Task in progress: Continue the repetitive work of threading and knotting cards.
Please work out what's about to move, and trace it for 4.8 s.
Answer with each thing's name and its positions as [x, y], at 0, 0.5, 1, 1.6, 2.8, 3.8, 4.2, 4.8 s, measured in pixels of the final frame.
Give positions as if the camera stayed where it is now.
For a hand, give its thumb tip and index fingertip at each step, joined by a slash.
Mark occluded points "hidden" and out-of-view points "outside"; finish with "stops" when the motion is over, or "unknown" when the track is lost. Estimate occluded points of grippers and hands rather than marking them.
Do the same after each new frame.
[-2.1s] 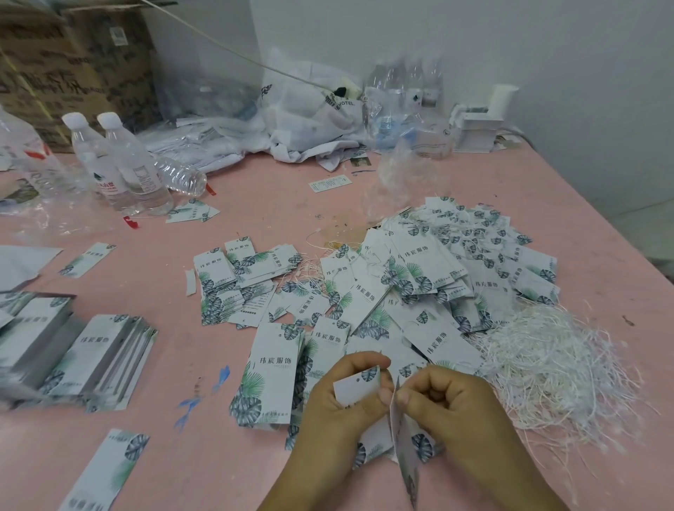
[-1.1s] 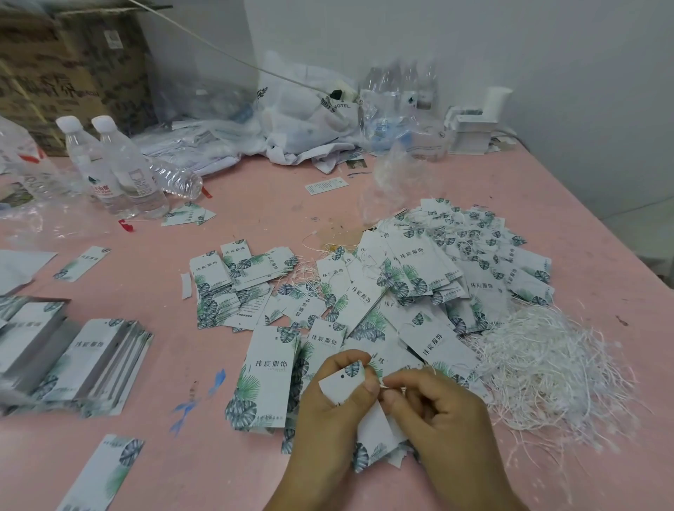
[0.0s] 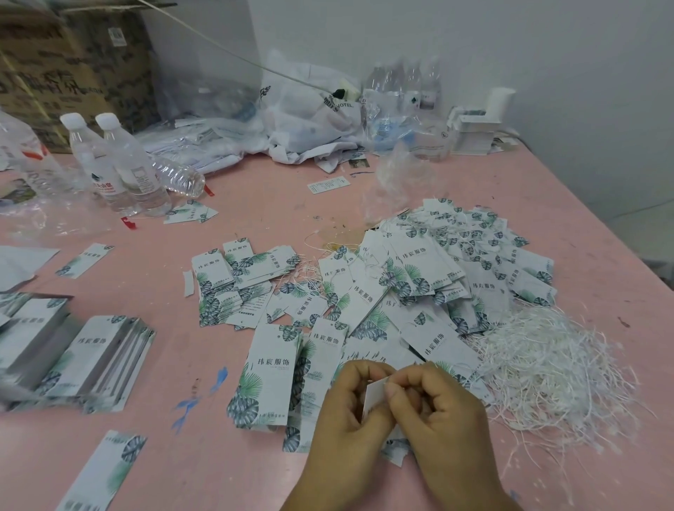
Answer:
pair of leaf-print tag cards: [379, 407] [394, 422] [393, 412] [394, 423] [395, 443] [395, 445] [395, 447] [401, 449]
white tag string: [388, 377] [397, 372] [381, 365] [390, 372] [397, 384] stops
left hand: [400, 401]/[397, 387] [399, 395]/[398, 384] [345, 357]/[354, 367] [343, 358]/[350, 365] [390, 386]/[385, 378] [392, 393]/[397, 389] [399, 399]/[397, 394] [391, 389]/[385, 387]
right hand: [387, 392]/[387, 382] [388, 390]/[391, 386] [433, 375]/[418, 371] [445, 367]/[435, 353] [405, 388]/[403, 367] [398, 388]/[395, 376] [396, 394]/[392, 382] [408, 386]/[406, 363]

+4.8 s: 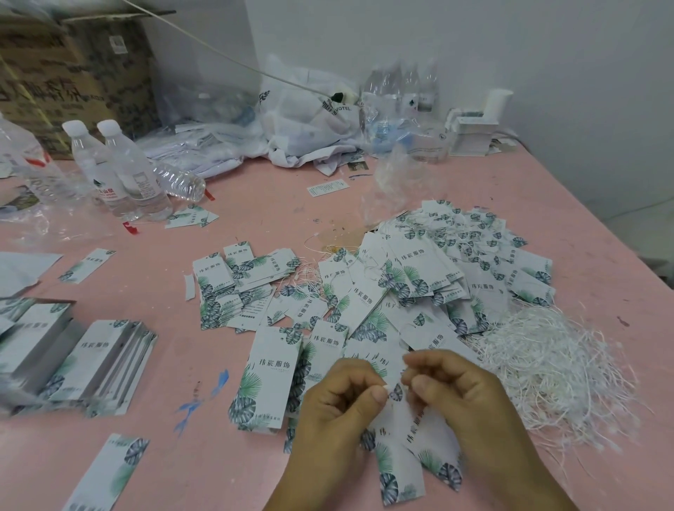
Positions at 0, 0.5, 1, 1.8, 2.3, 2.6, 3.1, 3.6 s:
pair of leaf-print tag cards: [400, 449] [384, 450] [419, 390] [440, 274] [389, 265] hidden hidden hidden
white tag string: [396, 384] [338, 384] [344, 353] hidden hidden hidden hidden hidden
pair of leaf-print tag cards: hidden hidden [402, 415] [402, 415] [402, 415] [402, 415] [411, 409] [410, 400]
left hand: [389, 389]/[383, 388] [334, 367]/[335, 359] [335, 347]/[331, 348] [381, 390]/[394, 369] [369, 384]/[385, 377] [368, 389]/[377, 372] [372, 391]/[380, 371] [400, 404]/[395, 392]
right hand: [406, 386]/[404, 364] [380, 430]/[365, 379] [425, 395]/[406, 380] [446, 288]/[442, 273] [446, 270]/[438, 254] [401, 397]/[398, 368] [406, 425]/[410, 389] [415, 384]/[406, 356]

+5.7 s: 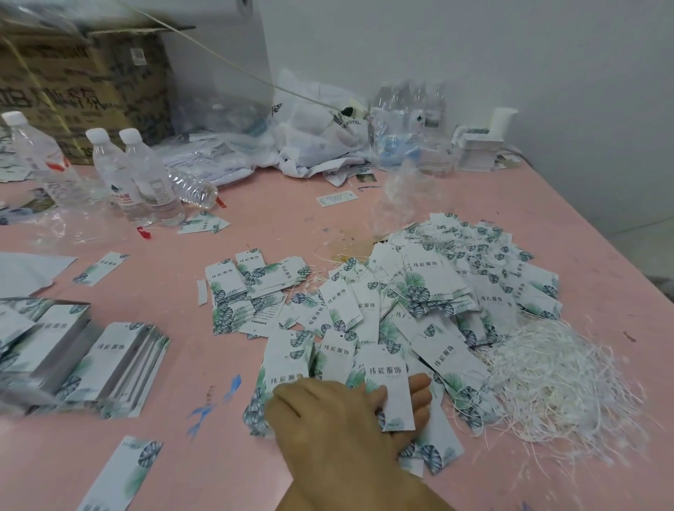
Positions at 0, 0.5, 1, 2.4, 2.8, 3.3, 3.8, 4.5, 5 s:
pair of leaf-print tag cards: hidden hidden hidden [396, 448] [392, 444] [375, 435] [387, 444] [391, 450] [394, 450]
white tag string: hidden hidden hidden [440, 371] [402, 385] [411, 380] [415, 377] [401, 395] [412, 389]

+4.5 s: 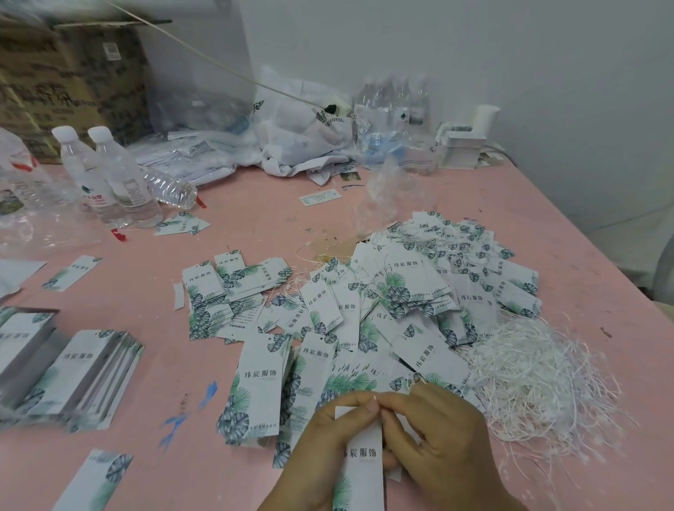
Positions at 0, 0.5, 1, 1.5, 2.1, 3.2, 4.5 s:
pair of leaf-print tag cards: [360, 459] [363, 459] [369, 440] [369, 439] [374, 444] [387, 441] [376, 443]
white tag string: [376, 398] [388, 392] [389, 395] [380, 395] [388, 390] [381, 396] [371, 404]
left hand: [396, 420]/[393, 414] [386, 420]/[402, 410] [370, 407]/[371, 377] [389, 410]/[384, 392] [375, 416]/[388, 399] [382, 405]/[372, 393] [381, 422]/[367, 410]
right hand: [387, 398]/[376, 398] [394, 393]/[391, 395] [391, 396]/[389, 399] [378, 401]/[380, 395] [381, 402]/[384, 401] [396, 393]/[387, 390] [374, 415]/[374, 402]

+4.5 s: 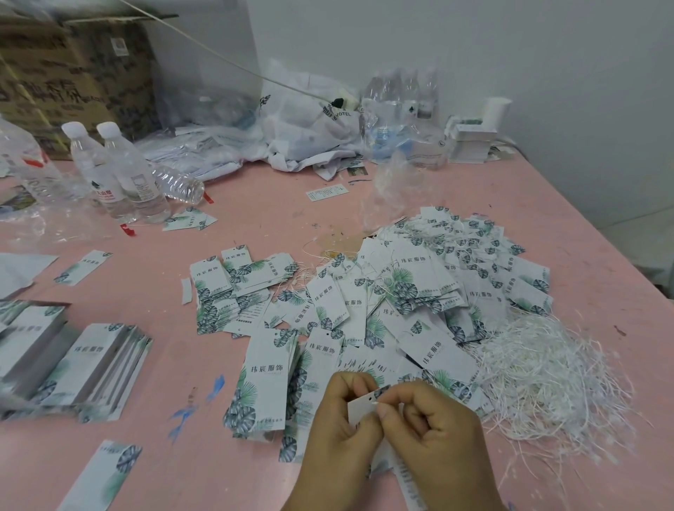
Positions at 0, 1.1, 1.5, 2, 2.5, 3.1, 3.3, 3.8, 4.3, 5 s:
pair of leaf-print tag cards: [381, 440] [385, 446] [391, 410] [371, 441] [372, 417] [369, 421] [378, 420] [376, 427] [401, 460] [383, 467]
white tag string: [377, 400] [390, 391] [387, 374] [358, 384] [378, 397] [378, 403] [387, 397] [384, 406] [386, 407] [397, 399]
left hand: [386, 419]/[373, 406] [389, 402]/[386, 402] [333, 369]/[346, 375] [332, 371]/[342, 374] [346, 373]/[340, 370] [355, 433]/[359, 385] [332, 386]/[356, 350] [344, 440]/[335, 393] [374, 402]/[376, 397] [397, 413]/[398, 411]
right hand: [379, 412]/[380, 399] [387, 413]/[386, 402] [463, 376]/[441, 367] [393, 452]/[379, 448] [465, 387]/[447, 380] [438, 404]/[419, 392] [464, 400]/[439, 378] [425, 405]/[425, 386] [409, 404]/[401, 392] [402, 404]/[395, 384]

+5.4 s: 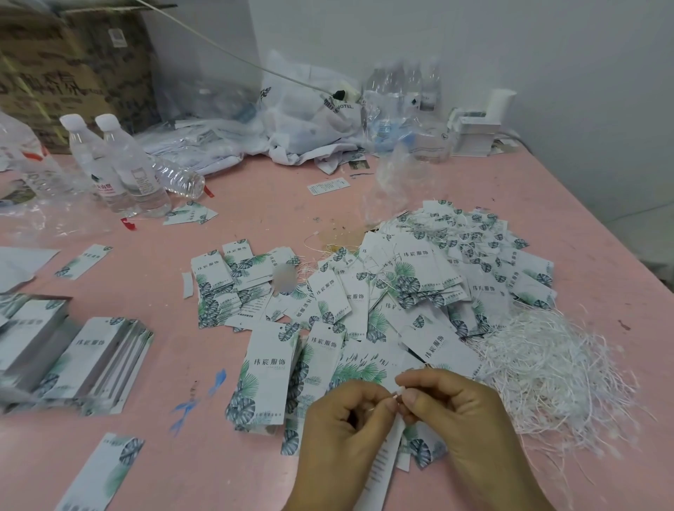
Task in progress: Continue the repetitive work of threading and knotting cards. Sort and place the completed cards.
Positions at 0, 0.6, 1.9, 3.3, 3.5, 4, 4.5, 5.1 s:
pair of leaf-print tag cards: [382, 464] [381, 463] [386, 466] [400, 413] [408, 394] [445, 247] [433, 261] [433, 261]
white tag string: [397, 395] [396, 398] [392, 404] [324, 364] [364, 370] hidden hidden hidden
left hand: [398, 405]/[397, 407] [394, 404]/[392, 407] [406, 413]/[393, 409] [308, 349]/[313, 348] [373, 380]/[362, 374] [399, 409]/[389, 368] [392, 415]/[379, 368] [382, 477]/[360, 442]
right hand: [399, 398]/[395, 377] [396, 402]/[389, 384] [398, 411]/[397, 396] [403, 433]/[385, 414] [410, 401]/[390, 368] [449, 250]/[445, 244] [386, 382]/[376, 346] [396, 396]/[388, 354]

